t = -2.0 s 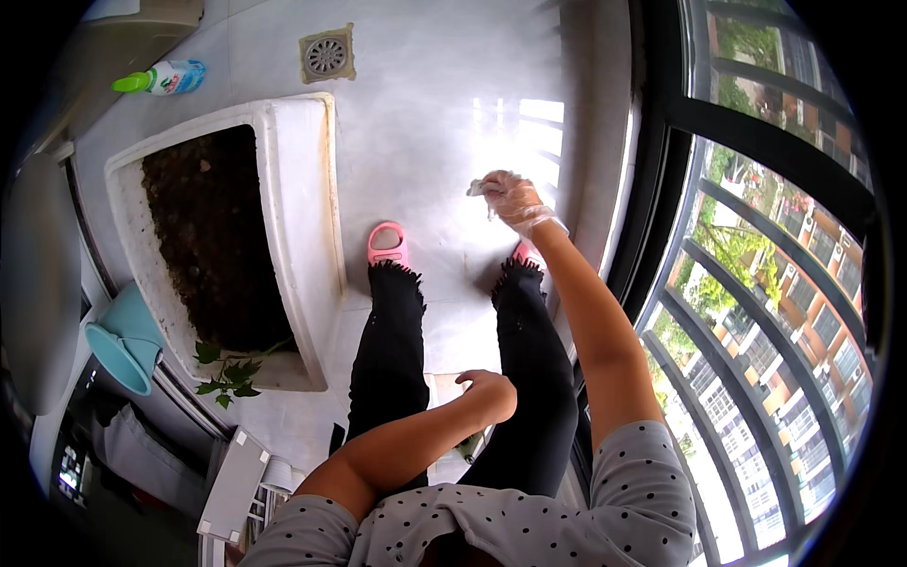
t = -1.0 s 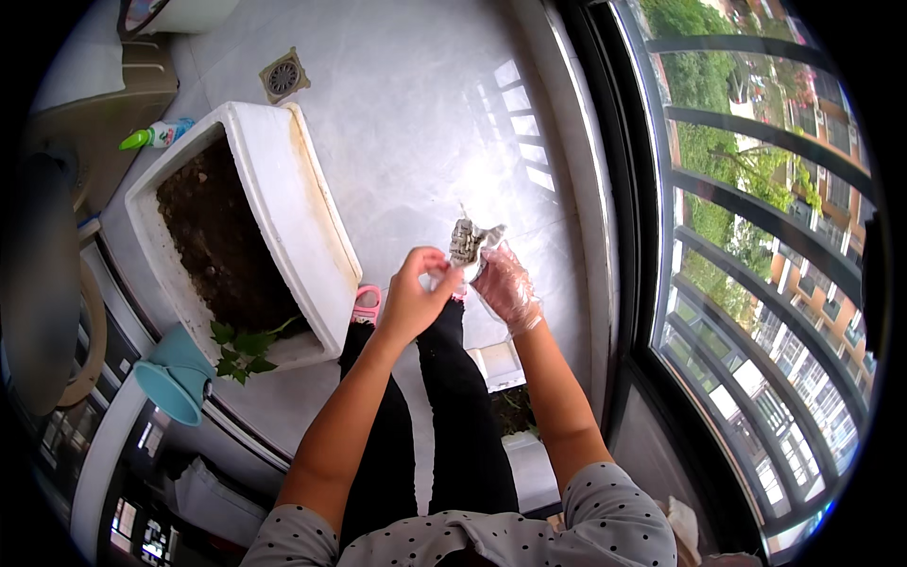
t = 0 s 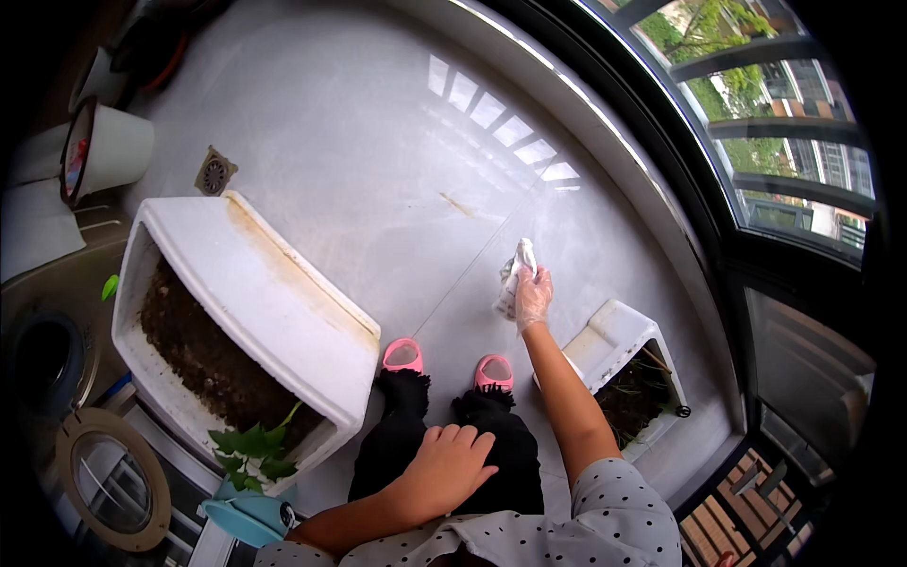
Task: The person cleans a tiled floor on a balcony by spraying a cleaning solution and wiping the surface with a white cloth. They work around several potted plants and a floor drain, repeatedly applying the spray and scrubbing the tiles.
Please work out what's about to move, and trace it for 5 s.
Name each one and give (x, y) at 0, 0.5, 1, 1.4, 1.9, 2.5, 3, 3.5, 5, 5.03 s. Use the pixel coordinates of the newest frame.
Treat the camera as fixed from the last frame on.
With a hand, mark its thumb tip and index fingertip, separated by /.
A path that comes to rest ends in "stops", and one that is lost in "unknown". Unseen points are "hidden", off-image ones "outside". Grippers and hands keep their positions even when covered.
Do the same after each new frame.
white cloth: (517, 278) (506, 226) (455, 197) (474, 221) (484, 230) (450, 179) (463, 192) (468, 204) (480, 201) (484, 201)
left hand: (489, 473)/(492, 440) (479, 461)/(483, 426) (445, 478)/(447, 448) (414, 479)/(409, 447) (408, 469)/(404, 441) (437, 470)/(436, 436) (420, 474)/(420, 442) (417, 468)/(416, 436) (405, 473)/(406, 444) (405, 473)/(406, 444)
right hand: (522, 267)/(522, 266) (510, 235)/(514, 228) (452, 216)/(452, 202) (457, 230)/(460, 224) (465, 226)/(465, 220) (444, 191)/(447, 188) (458, 203)/(453, 200) (465, 213)/(462, 210) (493, 192)/(492, 188) (498, 195)/(497, 193)

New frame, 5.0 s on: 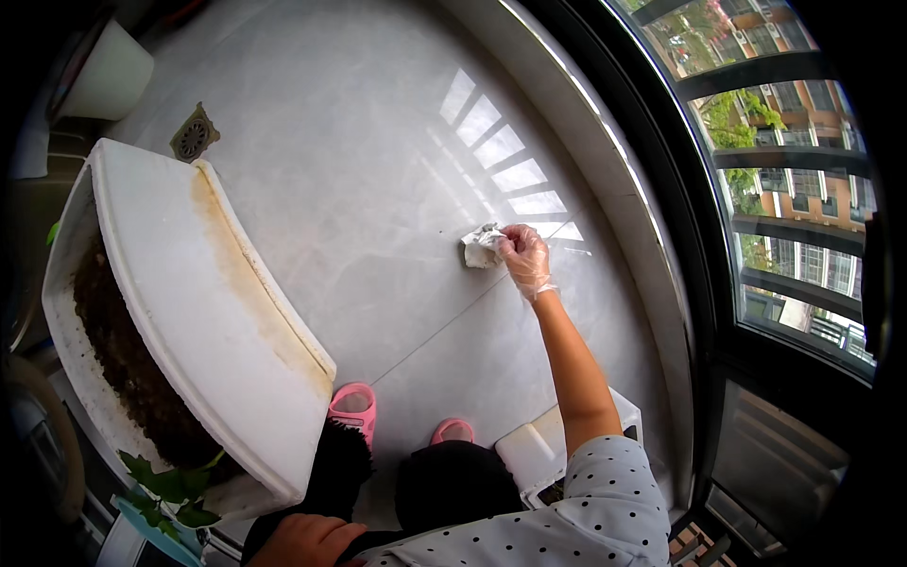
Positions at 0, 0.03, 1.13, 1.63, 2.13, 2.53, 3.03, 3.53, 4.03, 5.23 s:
white cloth: (483, 247) (486, 247) (512, 247) (521, 181) (549, 227) (529, 137) (486, 159) (468, 69) (346, 89) (392, 322)
left hand: (358, 563)/(362, 530) (358, 563)/(362, 530) (361, 559)/(370, 527) (355, 555)/(362, 518) (340, 554)/(340, 520) (318, 561)/(323, 522) (243, 537)/(230, 510) (189, 538)/(174, 497) (164, 528)/(135, 446) outside
right hand: (500, 239)/(500, 235) (504, 244)/(503, 241) (510, 260)/(514, 247) (522, 177)/(529, 174) (551, 219)/(557, 210) (533, 135)/(538, 132) (490, 147)/(494, 137) (472, 58)/(477, 60) (341, 88)/(339, 80) (391, 338)/(378, 334)

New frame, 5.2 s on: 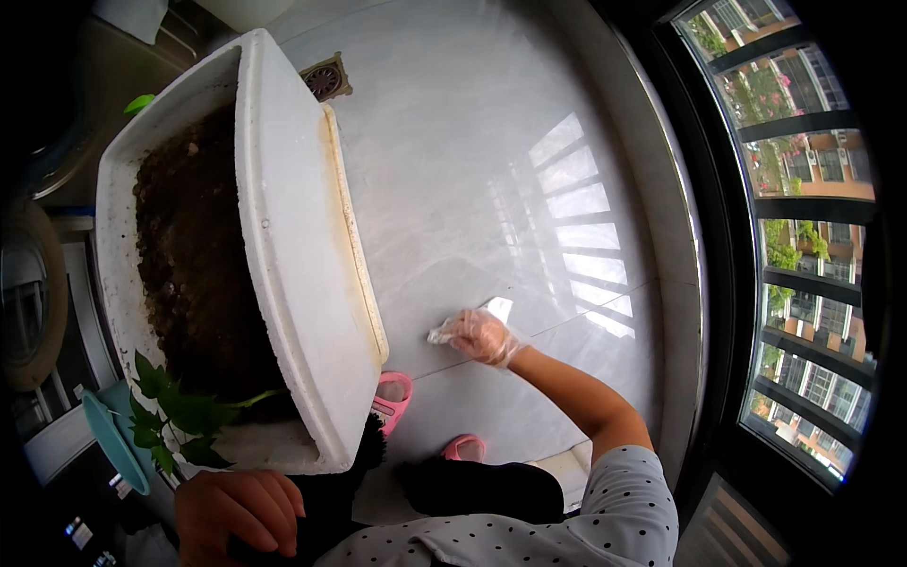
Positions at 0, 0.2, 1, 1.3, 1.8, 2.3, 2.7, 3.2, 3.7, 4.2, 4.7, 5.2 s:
white cloth: (462, 327) (515, 209) (465, 224) (498, 344) (535, 340) (543, 332) (523, 319) (515, 328) (533, 310) (520, 348) (530, 291) (530, 293)
left hand: outside/(268, 540) outside/(275, 522) (324, 545)/(316, 483) (310, 539)/(295, 474) (315, 516)/(291, 453) (292, 473)/(309, 480) (308, 487)/(323, 489) (354, 547)/(349, 502) (337, 536)/(332, 490) (321, 501)/(308, 459) (328, 488)/(331, 451) (317, 481)/(319, 444)
right hand: (454, 341)/(445, 333) (519, 202)/(511, 195) (466, 221)/(466, 220) (501, 333)/(500, 325) (539, 316)/(541, 309) (553, 317)/(554, 311) (544, 312)/(548, 305) (528, 321)/(530, 317) (560, 299)/(565, 283) (536, 328)/(541, 327) (540, 260)/(539, 263) (532, 264)/(535, 262)

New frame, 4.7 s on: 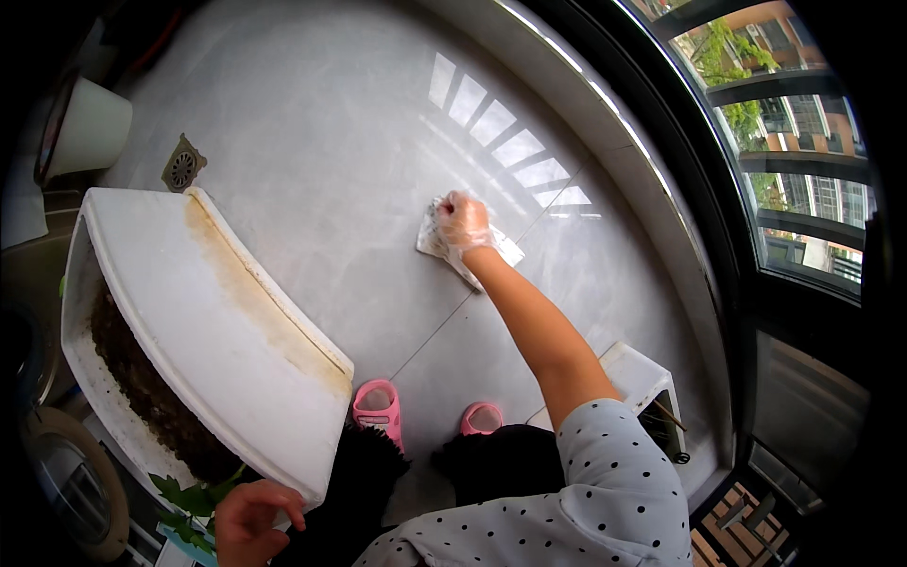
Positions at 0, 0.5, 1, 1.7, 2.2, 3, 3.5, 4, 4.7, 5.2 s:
white cloth: (453, 241) (454, 244) (464, 250) (456, 254) (477, 260) (477, 277) (491, 272) (493, 273) (491, 281) (496, 272)
left hand: (290, 528)/(277, 497) (282, 524)/(267, 494) (285, 511)/(277, 482) (286, 512)/(280, 485) (271, 512)/(262, 480) (266, 512)/(262, 480) (279, 513)/(270, 479) (279, 511)/(269, 479) (279, 498)/(272, 471) (286, 502)/(279, 468)
right hand: (446, 206)/(448, 210) (440, 215)/(442, 212) (446, 217)/(450, 217) (447, 213)/(448, 217) (479, 235)/(482, 241) (490, 250)/(492, 254) (501, 232)/(504, 235) (491, 252)/(490, 253) (488, 267)/(488, 262) (482, 254)/(485, 248)

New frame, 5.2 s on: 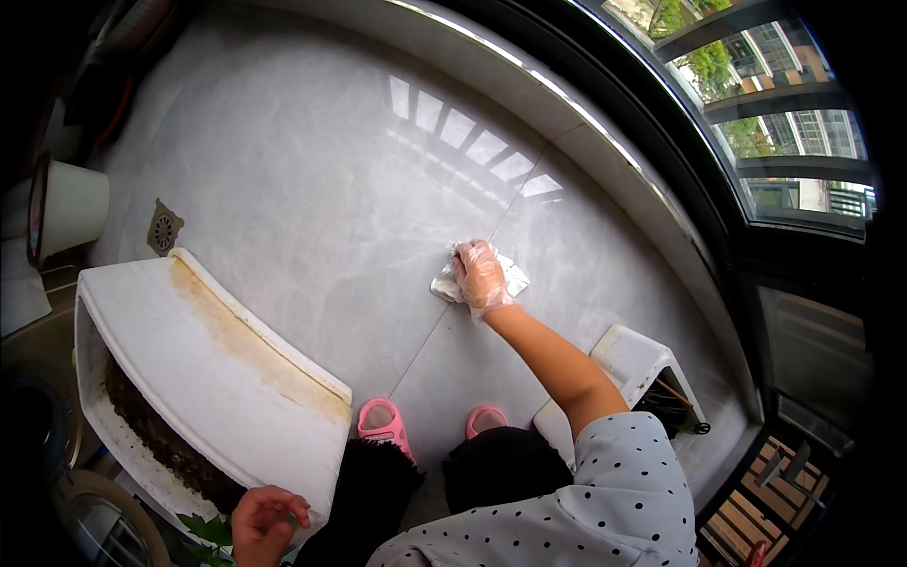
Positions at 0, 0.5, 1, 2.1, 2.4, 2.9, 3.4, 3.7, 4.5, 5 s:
white cloth: (473, 278) (468, 272) (468, 273) (468, 277) (456, 262) (555, 270) (574, 237) (508, 291) (569, 264) (515, 196)
left hand: (288, 522)/(282, 493) (283, 513)/(276, 491) (283, 524)/(276, 496) (274, 520)/(271, 494) (287, 528)/(282, 498) (290, 512)/(288, 487) (287, 487)/(284, 463) (291, 485)/(289, 457) (281, 484)/(284, 461) (279, 482)/(282, 458)
right hand: (456, 262)/(459, 257) (454, 244)/(458, 244) (459, 249)/(465, 252) (458, 257)/(462, 260) (450, 235)/(453, 229) (582, 255)/(584, 255) (589, 216)/(593, 213) (498, 280)/(498, 270) (596, 247)/(600, 244) (522, 166)/(524, 162)

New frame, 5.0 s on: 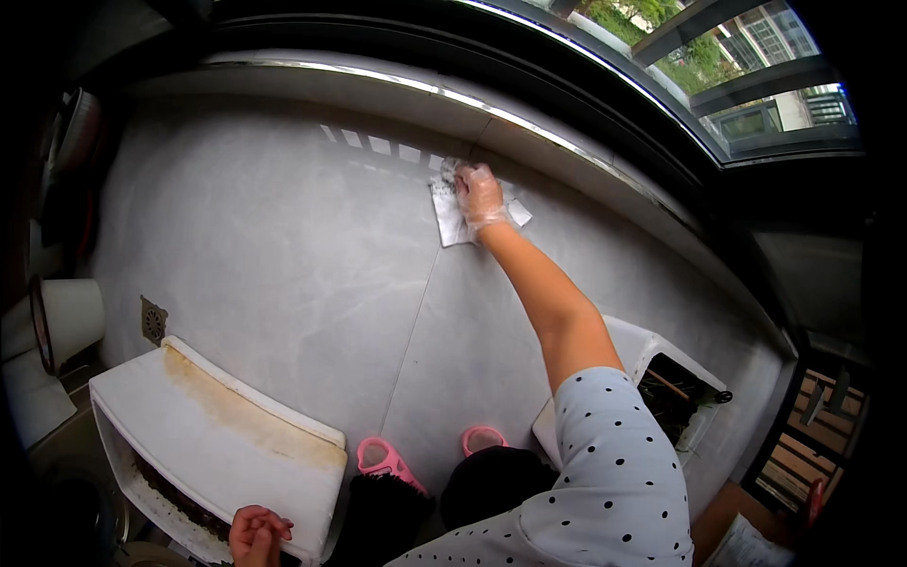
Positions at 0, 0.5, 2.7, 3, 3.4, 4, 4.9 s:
white cloth: (462, 207) (452, 211) (469, 269) (464, 293) stops
left hand: (265, 529)/(268, 509) (266, 525)/(270, 507) (291, 564)/(290, 544) outside/(291, 548) outside/(296, 551) outside/(303, 557) outside/(305, 553)
right hand: (458, 176)/(459, 171) (458, 178)/(459, 173) (466, 266)/(470, 266) (477, 285)/(479, 271) (426, 314)/(425, 303) (420, 355)/(421, 351) (618, 433)/(622, 427)

